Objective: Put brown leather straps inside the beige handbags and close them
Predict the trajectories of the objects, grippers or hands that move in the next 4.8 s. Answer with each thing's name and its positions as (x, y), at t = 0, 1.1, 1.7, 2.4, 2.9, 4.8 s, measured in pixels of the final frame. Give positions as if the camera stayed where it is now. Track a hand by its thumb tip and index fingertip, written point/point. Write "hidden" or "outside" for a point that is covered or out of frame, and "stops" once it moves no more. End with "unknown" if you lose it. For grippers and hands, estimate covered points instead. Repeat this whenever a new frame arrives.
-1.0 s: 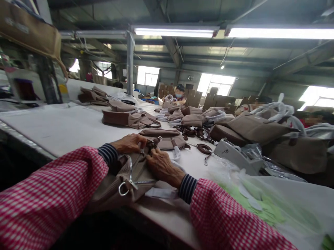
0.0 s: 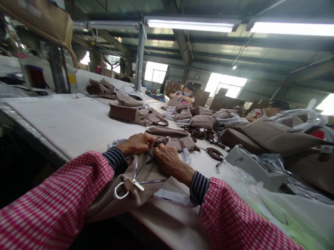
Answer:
beige handbag with wrapped handles: (133, 181) (133, 181) (129, 199) (120, 208) (123, 204) (122, 206)
left hand: (146, 150)/(149, 149) (146, 151)/(150, 150) (152, 160)/(154, 169) (123, 181)/(145, 181) (123, 179)/(145, 178) (126, 181)/(141, 185)
right hand: (158, 156)/(155, 154) (157, 170)/(156, 170) (154, 186)/(153, 188) (151, 188)/(151, 190) (147, 191)/(148, 193) (241, 208)/(240, 212)

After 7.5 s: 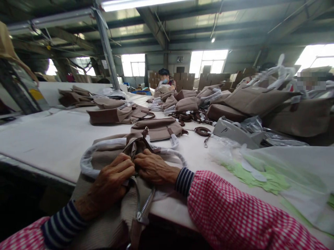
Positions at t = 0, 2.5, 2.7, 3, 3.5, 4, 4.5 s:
beige handbag with wrapped handles: (117, 198) (145, 178) (145, 177) (144, 181) (146, 170) (149, 169) (150, 167)
left hand: (120, 176)/(133, 179) (157, 148)/(159, 150) (161, 152)/(160, 149) (162, 153)/(163, 151) (159, 148)/(157, 150) (157, 149)/(156, 150) (156, 147)/(155, 149)
right hand: (138, 170)/(136, 170) (164, 153)/(164, 154) (164, 152)/(161, 152) (164, 154)/(161, 153) (207, 139)/(201, 139) (212, 134)/(208, 135) (261, 166)/(262, 171)

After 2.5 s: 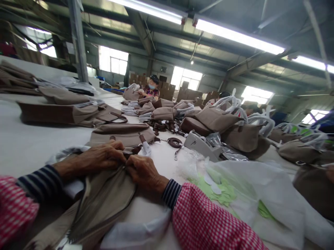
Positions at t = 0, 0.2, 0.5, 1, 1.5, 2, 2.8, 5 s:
beige handbag with wrapped handles: (94, 205) (95, 204) (93, 209) (99, 193) (104, 189) (107, 186) (96, 200) (105, 195)
left hand: (120, 162)/(124, 164) (125, 167)/(125, 163) (126, 168)/(127, 165) (123, 162)/(120, 164) (121, 162)/(120, 163) (120, 160)/(119, 162) (122, 162)/(120, 165) (123, 163)/(122, 163)
right hand: (128, 168)/(127, 169) (128, 167)/(125, 167) (128, 169)/(125, 169) (178, 151)/(172, 151) (181, 147)/(178, 148) (218, 180)/(218, 185) (179, 168)/(179, 169) (187, 167)/(184, 167)

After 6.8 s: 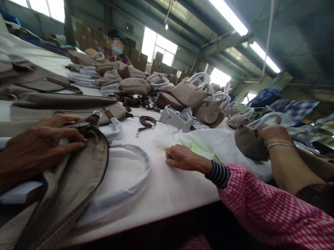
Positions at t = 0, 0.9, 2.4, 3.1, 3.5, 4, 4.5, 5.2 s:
beige handbag with wrapped handles: (60, 184) (57, 185) (57, 180) (47, 199) (42, 204) (41, 204) (43, 204) (37, 207)
coiled brown leather strap: (147, 122) (147, 122) (144, 122) (98, 145) (98, 147) (98, 145) (97, 145) (94, 145)
left hand: (82, 143)/(79, 143) (82, 143)/(80, 145) (82, 140)/(79, 145) (81, 134)/(81, 143) (75, 135)/(74, 145) (76, 135)/(79, 145) stops
right hand: (169, 161)/(171, 163) (147, 134)/(144, 133) (143, 131)/(140, 131) (100, 145)/(98, 150) (97, 147)/(104, 150) (98, 143)/(101, 146) (94, 145)/(98, 147) (88, 143)/(92, 144)

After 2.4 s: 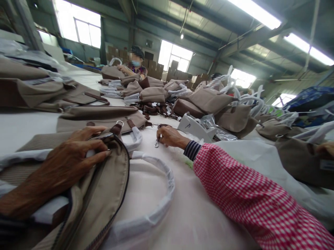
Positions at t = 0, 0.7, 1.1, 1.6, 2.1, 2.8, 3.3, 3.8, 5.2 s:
beige handbag with wrapped handles: (83, 191) (74, 213) (69, 220) (68, 219) (70, 218) (65, 221) (76, 218) (61, 221) (49, 227)
coiled brown leather strap: (163, 131) (122, 158) (121, 159) (121, 157) (120, 156) (117, 156) (123, 155) (123, 156) (144, 157)
left hand: (106, 151)/(104, 155) (106, 146)/(106, 154) (101, 148)/(100, 157) (102, 147)/(104, 156) (105, 148)/(105, 156) (104, 148)/(103, 157) (98, 155)/(104, 159) (102, 152)/(105, 151) (91, 152)/(101, 153)
right hand: (162, 140)/(158, 140) (122, 159)/(120, 163) (120, 159)/(125, 163) (120, 156)/(123, 158) (116, 157)/(120, 158) (112, 154)/(115, 155) (111, 157)/(115, 155) (109, 159)/(113, 161) (102, 159)/(97, 162)

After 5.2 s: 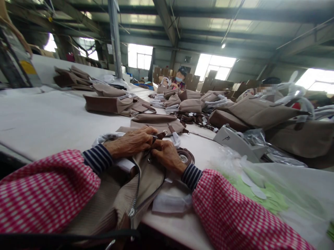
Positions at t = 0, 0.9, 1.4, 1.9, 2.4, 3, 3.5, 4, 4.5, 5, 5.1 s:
beige handbag with wrapped handles: (128, 184) (127, 188) (128, 186) (131, 183) (130, 182) (131, 183) (131, 183) (130, 181) (122, 185) (113, 177) (111, 181)
coiled brown leather strap: (183, 158) (183, 159) (179, 158) (166, 151) (166, 152) (169, 154) (175, 157) (173, 157) (181, 157) (181, 149) (156, 150)
left hand: (150, 145)/(154, 147) (156, 147)/(156, 150) (156, 146)/(156, 150) (156, 141)/(156, 144) (158, 143)/(158, 146) (156, 144)/(155, 149) (157, 145)/(155, 151) (157, 146)/(156, 149) (146, 162)/(155, 136) (131, 139)/(143, 126) (135, 139)/(148, 126)
right hand: (154, 152)/(151, 153) (177, 143)/(177, 144) (176, 162)/(176, 168) (159, 132)/(163, 136) (159, 138)/(162, 144) (154, 142)/(157, 148) (154, 144)/(158, 149) (155, 142)/(159, 147) (186, 158)/(184, 150) (189, 147)/(181, 138) (170, 154)/(160, 146)

